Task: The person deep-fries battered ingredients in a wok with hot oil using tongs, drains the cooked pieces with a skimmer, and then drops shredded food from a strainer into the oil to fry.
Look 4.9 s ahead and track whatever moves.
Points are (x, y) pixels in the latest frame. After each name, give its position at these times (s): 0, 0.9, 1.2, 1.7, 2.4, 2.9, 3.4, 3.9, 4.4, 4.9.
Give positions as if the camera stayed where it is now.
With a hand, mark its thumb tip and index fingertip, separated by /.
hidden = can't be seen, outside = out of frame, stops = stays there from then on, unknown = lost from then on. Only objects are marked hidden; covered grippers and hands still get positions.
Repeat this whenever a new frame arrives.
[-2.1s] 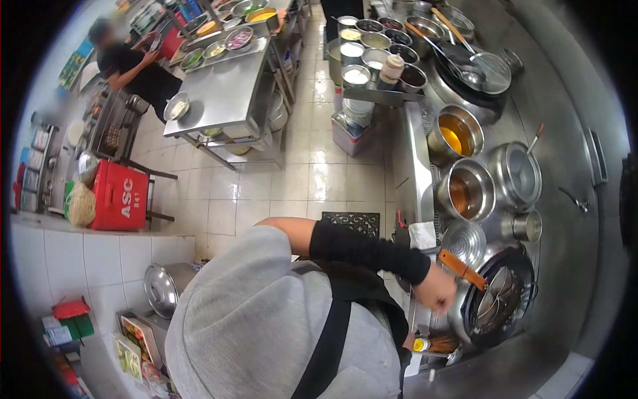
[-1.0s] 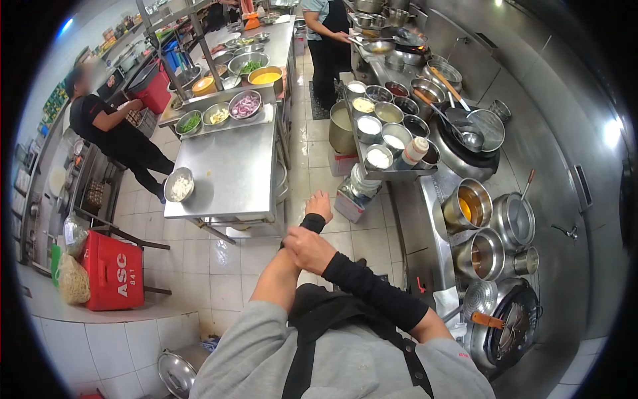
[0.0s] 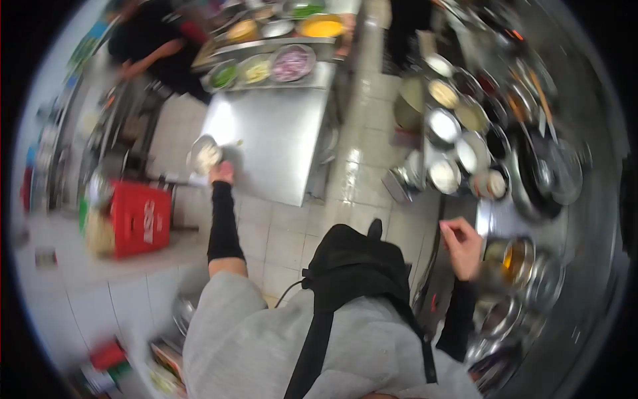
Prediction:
small steel bowl of white battered pieces: (205, 156) (284, 142) (272, 157) (257, 173) (255, 158) stops
perforated steel strainer with metal handle: (473, 350) (473, 350) (477, 350) (476, 350) (528, 341) (531, 115) (486, 50) (487, 49) (508, 46) (592, 217)
left hand: (211, 162)/(218, 160) (282, 156)/(287, 153) (273, 164)/(278, 157) (262, 184)/(264, 179) (258, 172)/(261, 171) (256, 175)/(260, 174) (258, 176)/(262, 176) (258, 174)/(262, 174) (259, 172)/(262, 173) (258, 167)/(260, 168)
right hand: (444, 227)/(442, 229) (420, 330)/(418, 328) (428, 350)/(429, 354) (446, 342)/(441, 347) (489, 329)/(484, 334) (509, 164)/(512, 172) (481, 70)/(486, 70) (481, 66)/(483, 67) (510, 64)/(512, 66) (577, 232)/(577, 236)

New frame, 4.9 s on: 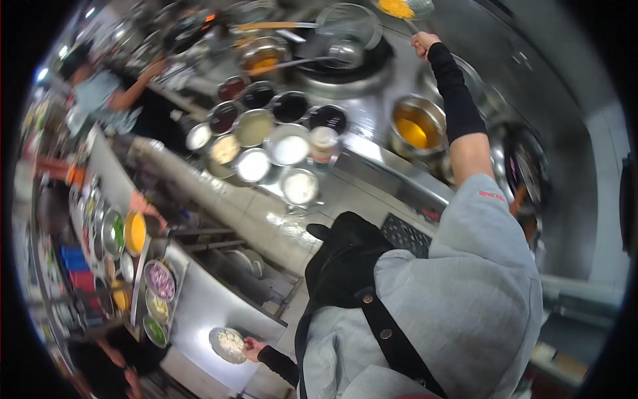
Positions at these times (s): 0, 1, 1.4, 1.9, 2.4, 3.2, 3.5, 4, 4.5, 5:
small steel bowl of white battered pieces: (228, 345) (340, 250) (426, 225) (411, 242) (493, 259) (519, 238) stops
perforated steel strainer with metal handle: (404, 8) (491, 170) (485, 183) stops
left hand: (241, 344)/(242, 343) (333, 276)/(334, 276) (415, 255)/(410, 254) (402, 261)/(399, 258) (479, 267)/(478, 263) (513, 248)/(510, 244) (505, 261)/(501, 258) (481, 265)/(474, 263) (481, 272)/(475, 261) (507, 281)/(501, 275)
right hand: (412, 40)/(416, 42) (477, 217)/(476, 221) (481, 249)/(476, 248) (492, 282)/(489, 271) (491, 300)/(491, 304) (522, 293)/(520, 295) (516, 295)/(514, 298) (518, 295)/(517, 299) (522, 307)/(521, 312) (544, 276)/(536, 275)

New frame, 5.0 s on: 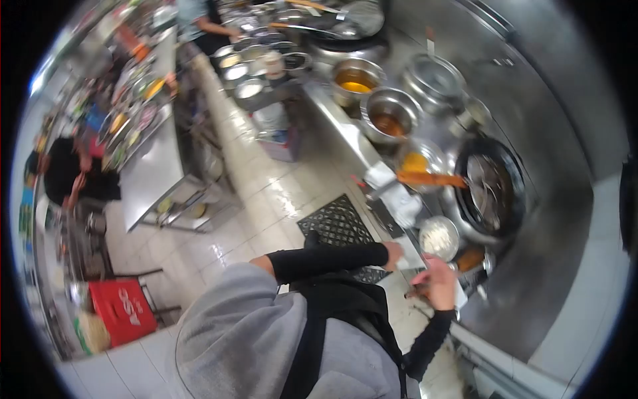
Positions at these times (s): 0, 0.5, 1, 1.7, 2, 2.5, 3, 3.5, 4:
mesh skimmer with wooden handle: (484, 190) (484, 190) (484, 190) (484, 190) (484, 190) (484, 190) (485, 188) (497, 172) (497, 195)
long steel ladle with wooden grip: (461, 276) (461, 276) (461, 276) (461, 276) (461, 276) (461, 276) (461, 277) (496, 274) (508, 261)
left hand: (393, 271)/(390, 260) (462, 322)/(490, 303) (444, 353)/(456, 342) outside/(494, 391) (415, 317)/(468, 306) (392, 189)/(417, 176) (420, 183)/(435, 175) (449, 202)/(447, 204) (464, 208)/(466, 209)
right hand: (432, 263)/(423, 260) (586, 195)/(584, 186) unknown

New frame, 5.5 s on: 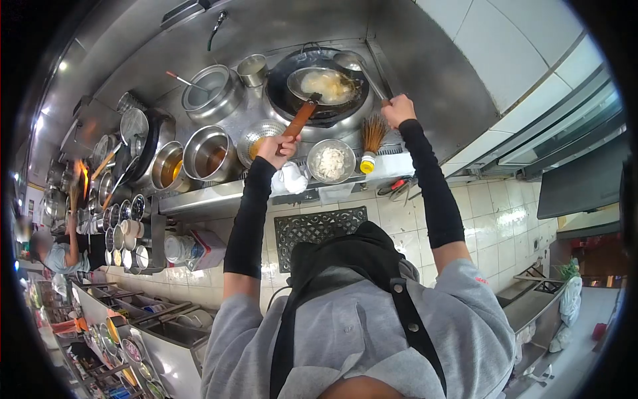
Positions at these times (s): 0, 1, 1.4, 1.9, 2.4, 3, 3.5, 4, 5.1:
mesh skimmer with wooden handle: (322, 87) (304, 89) (299, 85) (310, 76) (303, 73) (296, 71) (301, 72) (302, 83) (304, 83)
long steel ladle with wooden grip: (368, 80) (340, 78) (339, 70) (338, 63) (332, 69) (332, 58) (334, 65) (318, 74) (313, 82)
left hand: (290, 137)/(298, 133) (273, 146)/(281, 141) (280, 147)/(284, 141) (283, 141)/(287, 134) (276, 137)/(279, 134) (271, 150)/(274, 139) (275, 155)/(277, 143) (281, 146)/(281, 139) (284, 145)/(287, 137)
right hand: (386, 106)/(389, 113) (356, 133)/(355, 134) (356, 127)/(356, 125) (355, 120)/(357, 116) (341, 134)/(344, 131) (346, 119)/(351, 114) (348, 123)/(353, 120) (338, 127)/(340, 128) (330, 135)/(333, 136)

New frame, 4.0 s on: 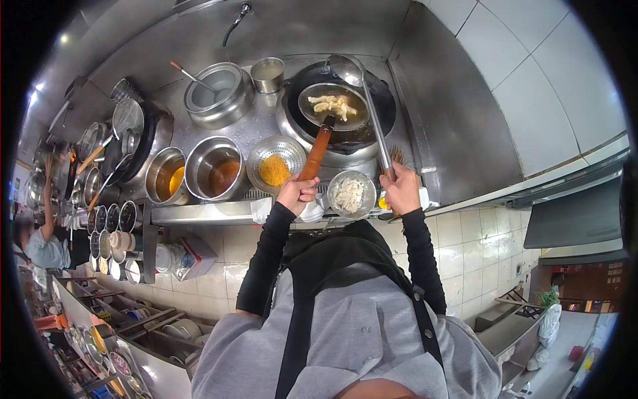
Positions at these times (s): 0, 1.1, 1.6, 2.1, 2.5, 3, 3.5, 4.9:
mesh skimmer with wooden handle: (333, 107) (331, 115) (338, 117) (343, 106) (329, 106) (323, 80) (353, 103) (193, 181)
long steel ladle with wooden grip: (370, 112) (364, 121) (372, 113) (375, 111) (376, 110) (384, 90) (356, 126) (232, 157)
left hand: (313, 183)/(313, 174) (316, 181)/(318, 171) (315, 184)/(318, 173) (316, 189)/(318, 177) (307, 208)/(310, 192) (310, 206)/(310, 195) (319, 216)/(320, 204) (238, 287)/(239, 273)
right hand: (385, 178)/(387, 179) (377, 185)/(378, 186) (382, 176)/(385, 178) (386, 181)/(389, 183) (387, 172)/(390, 169) (390, 165)/(395, 164) (380, 150)/(369, 151) (279, 172)/(262, 179)

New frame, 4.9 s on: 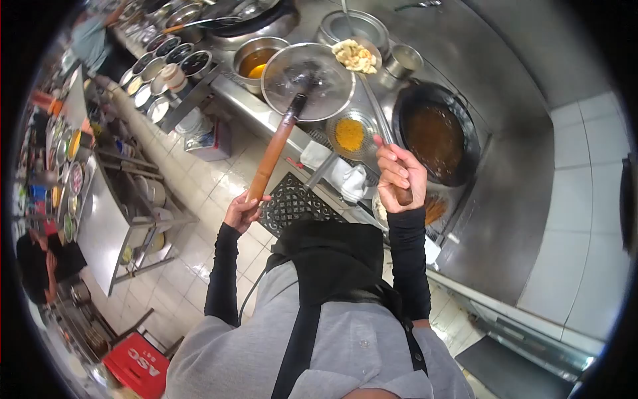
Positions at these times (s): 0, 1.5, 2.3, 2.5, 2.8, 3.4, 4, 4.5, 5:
long steel ladle with wooden grip: (373, 100) (86, 87) (58, 120) (57, 121) (55, 127) (50, 122) (51, 123) (43, 131) (57, 117)
left hand: (253, 198)/(262, 187) (123, 238)/(127, 236) (97, 204)/(99, 198) (103, 198)/(106, 193) (98, 175)/(101, 173) (103, 176)/(107, 173) (93, 159)/(97, 158) (89, 155)/(93, 154) (104, 154)/(109, 149)
right hand: (397, 146)/(380, 138) (96, 85)/(92, 91) (66, 114)/(65, 120) (64, 116)/(62, 122) (62, 122)/(61, 128) (55, 118)/(54, 121) (55, 124)/(56, 124) (46, 135)/(47, 134) (68, 127)/(67, 126)

